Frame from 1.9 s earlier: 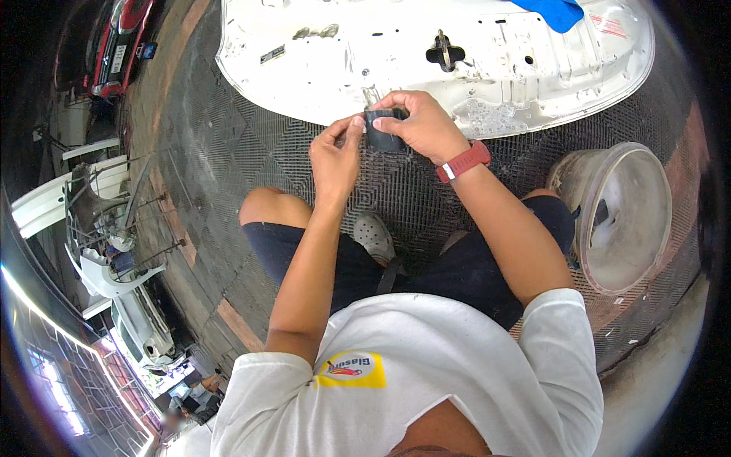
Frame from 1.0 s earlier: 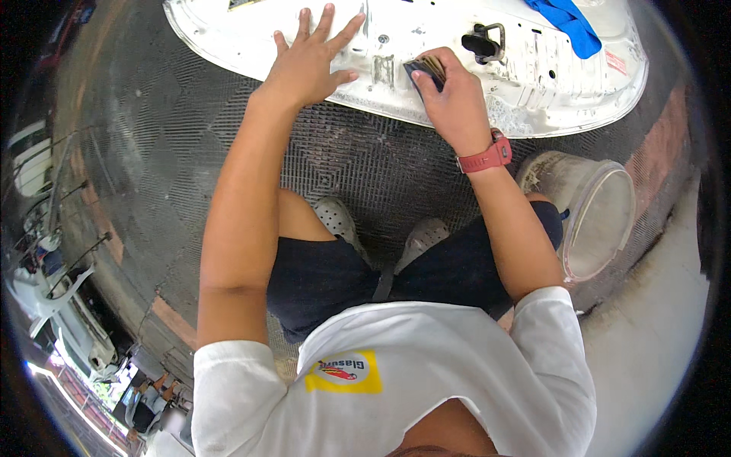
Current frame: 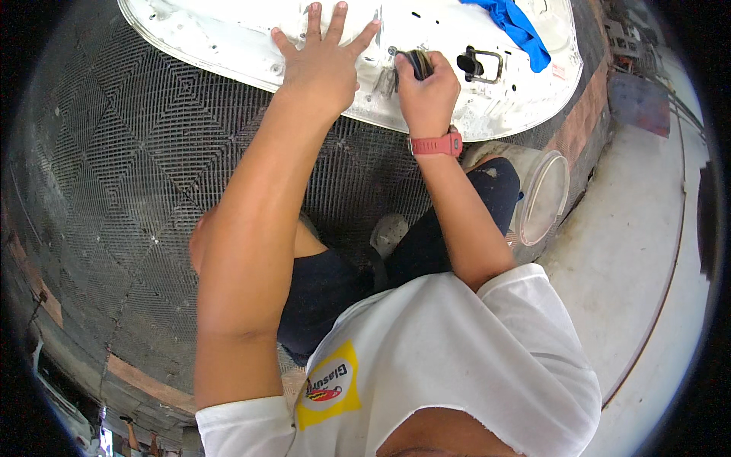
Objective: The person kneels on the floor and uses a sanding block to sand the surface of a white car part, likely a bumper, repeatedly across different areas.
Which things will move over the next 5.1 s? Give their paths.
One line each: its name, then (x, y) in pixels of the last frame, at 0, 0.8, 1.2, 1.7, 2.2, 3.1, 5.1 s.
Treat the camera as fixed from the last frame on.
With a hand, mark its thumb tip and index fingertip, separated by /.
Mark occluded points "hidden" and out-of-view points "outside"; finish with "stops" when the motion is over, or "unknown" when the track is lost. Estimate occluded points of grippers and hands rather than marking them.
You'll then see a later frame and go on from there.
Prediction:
sanding block wrapped in dark sandpaper: (416, 65) (402, 60) (417, 65) (403, 61) (402, 94) (391, 95) (346, 55)
left hand: (344, 77)/(374, 25) (346, 79)/(375, 24) (351, 82)/(380, 27) (339, 78)/(376, 28) (349, 78)/(376, 27) (339, 71)/(369, 25) (353, 15)/(330, 3)
right hand: (404, 59)/(418, 65) (389, 55)/(405, 60) (400, 59)/(416, 56) (394, 57)/(409, 60) (398, 93)/(407, 89) (383, 92)/(393, 87) (346, 63)/(346, 49)

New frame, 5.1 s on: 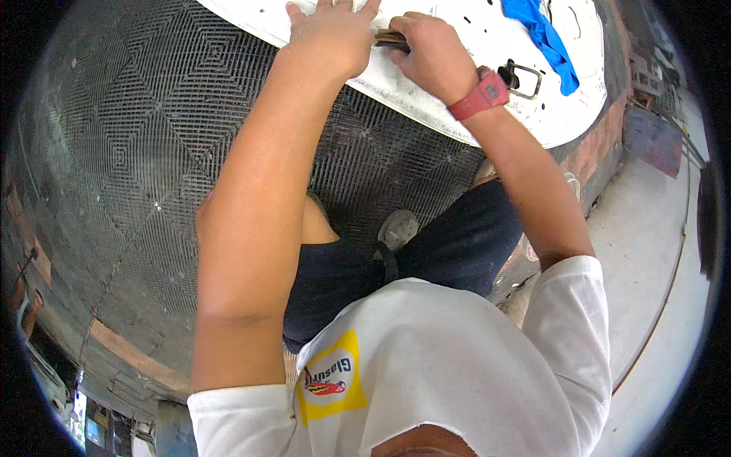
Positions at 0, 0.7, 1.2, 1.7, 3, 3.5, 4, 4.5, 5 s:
sanding block wrapped in dark sandpaper: (392, 41) (402, 40) (338, 16) (388, 14) outside (357, 26) (572, 214) (557, 190) (530, 154)
left hand: (411, 3)/outside (314, 9)/outside (313, 7)/outside (293, 23)/outside (298, 28)/outside (297, 25)/outside (382, 51)/outside (415, 130)/(395, 79) (454, 157)/(445, 108)
right hand: (390, 49)/(393, 35) (394, 45)/(402, 33) (341, 24)/(345, 11) (365, 18)/(385, 12) outside (359, 32)/(359, 20) (570, 203)/(570, 205) (492, 181)/(494, 182) (508, 186)/(502, 190)

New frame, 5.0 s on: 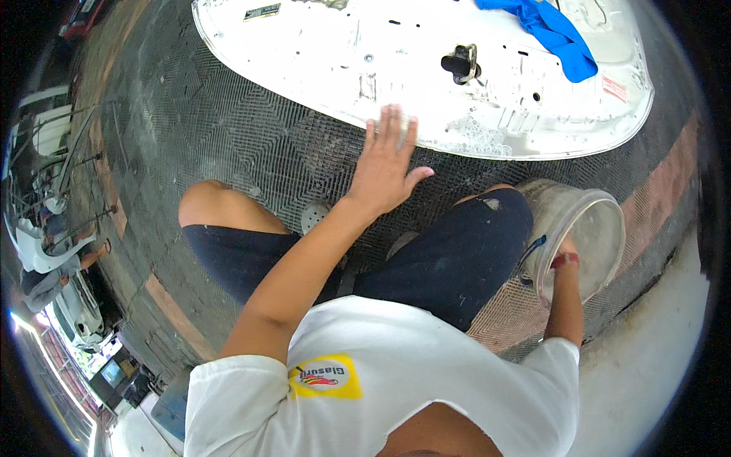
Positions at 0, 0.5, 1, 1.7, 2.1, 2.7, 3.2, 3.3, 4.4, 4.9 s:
sanding block wrapped in dark sandpaper: (494, 152) (396, 98) (369, 93) (347, 70) (361, 58) (368, 28) (349, 68) (346, 71) (319, 98) (285, 93)
left hand: (432, 172)/(414, 120) (376, 131)/(387, 91) (307, 68)/(282, 33) (296, 62)/(285, 37) (307, 64)/(286, 29) (304, 66)/(289, 30) (295, 50)/(287, 29) (297, 51)/(289, 29) (289, 58)/(285, 28) (279, 59)/(278, 34)
right hand: (551, 221)/(546, 226) (403, 99)/(390, 84) (361, 92)/(369, 87) (355, 62)/(348, 59) (359, 66)/(360, 53) (354, 36)/(373, 28) (355, 66)/(352, 60) (352, 65)/(349, 58) (321, 101)/(315, 90) (295, 92)/(289, 81)

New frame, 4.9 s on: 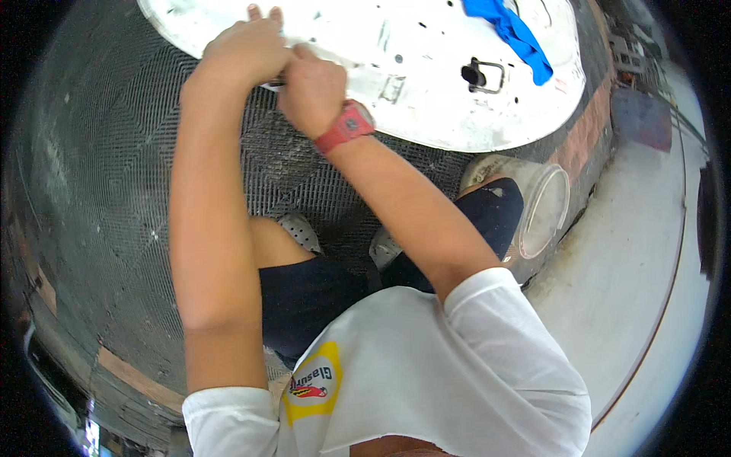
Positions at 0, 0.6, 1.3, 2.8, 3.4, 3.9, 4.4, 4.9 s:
sanding block wrapped in dark sandpaper: (278, 83) (470, 135) (460, 108) (416, 113) (398, 101) (390, 100) (414, 88) (426, 99)
left hand: (267, 39)/(267, 8) (278, 39)/(270, 10) (284, 37)/(268, 13) (289, 40)/(273, 8) (292, 38)/(274, 7) (295, 42)/(274, 10) (366, 84)/(376, 38) (391, 126)/(354, 98)
right hand: (291, 82)/(285, 68) (470, 139)/(464, 121) (456, 105)/(459, 96) (403, 107)/(420, 110) (391, 96)/(408, 101) (392, 108)/(394, 95) (411, 92)/(415, 77) (421, 105)/(424, 86)

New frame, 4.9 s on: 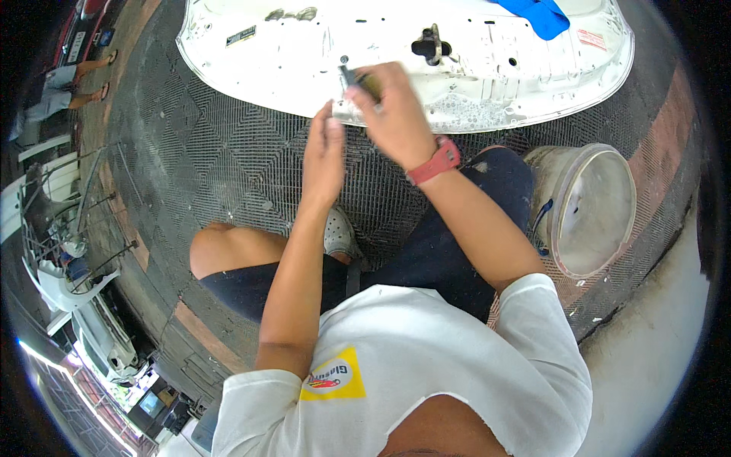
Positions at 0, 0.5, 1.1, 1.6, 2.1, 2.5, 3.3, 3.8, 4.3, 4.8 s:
sanding block wrapped in dark sandpaper: (362, 85) (311, 124) (331, 92) (305, 97) (322, 94) (330, 100) (330, 105) (325, 96) (338, 104) (337, 103)
left hand: (339, 117)/(327, 101) (315, 119)/(314, 112) (342, 82)/(325, 88) (334, 90)/(320, 90) (338, 84)/(329, 86) (342, 92)/(334, 91) (344, 94)/(335, 99) (340, 91)/(329, 103) (353, 95)/(342, 98) (352, 94)/(341, 97)
right hand: (350, 92)/(361, 74) (423, 4)/outside (432, 18)/(433, 3) (426, 22)/(425, 2) (419, 21)/(419, 9) (435, 23)/(434, 7) (424, 22)/(423, 6) (425, 31)/(427, 11) (424, 25)/(422, 7) (425, 21)/(423, 7)

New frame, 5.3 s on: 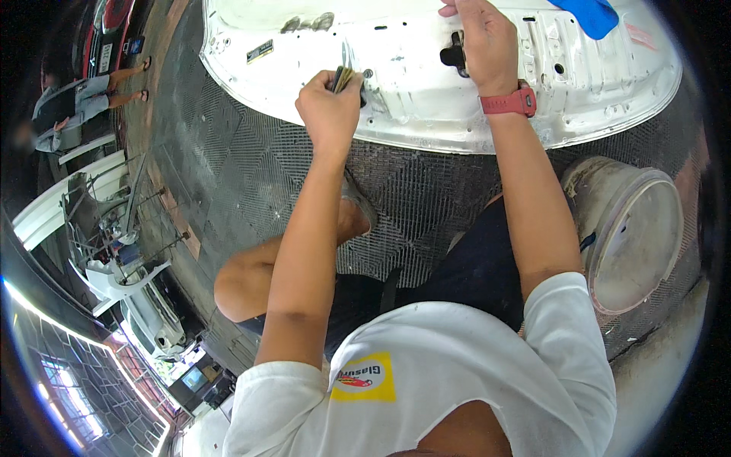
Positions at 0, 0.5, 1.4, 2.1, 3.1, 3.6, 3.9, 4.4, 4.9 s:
sanding block wrapped in dark sandpaper: (345, 82) (353, 89) (357, 114) (364, 120) (369, 126) (354, 95) (356, 107) (338, 64) (342, 41)
left hand: (362, 76)/(351, 87) (362, 84)/(352, 92) (373, 102)/(366, 106) (371, 117)/(361, 109) (383, 116)/(369, 114) (369, 84)/(358, 90) (367, 93)/(356, 98) (347, 63)/(337, 65) (358, 39)/(342, 41)
right hand: (452, 30)/(453, 12) (448, 32)/(447, 9) (447, 25)/(444, 15) (437, 17)/(435, 8) (445, 18)/(443, 12) (443, 21)/(440, 8) (448, 19)/(444, 7) (449, 23)/(446, 16) (449, 19)/(449, 14)

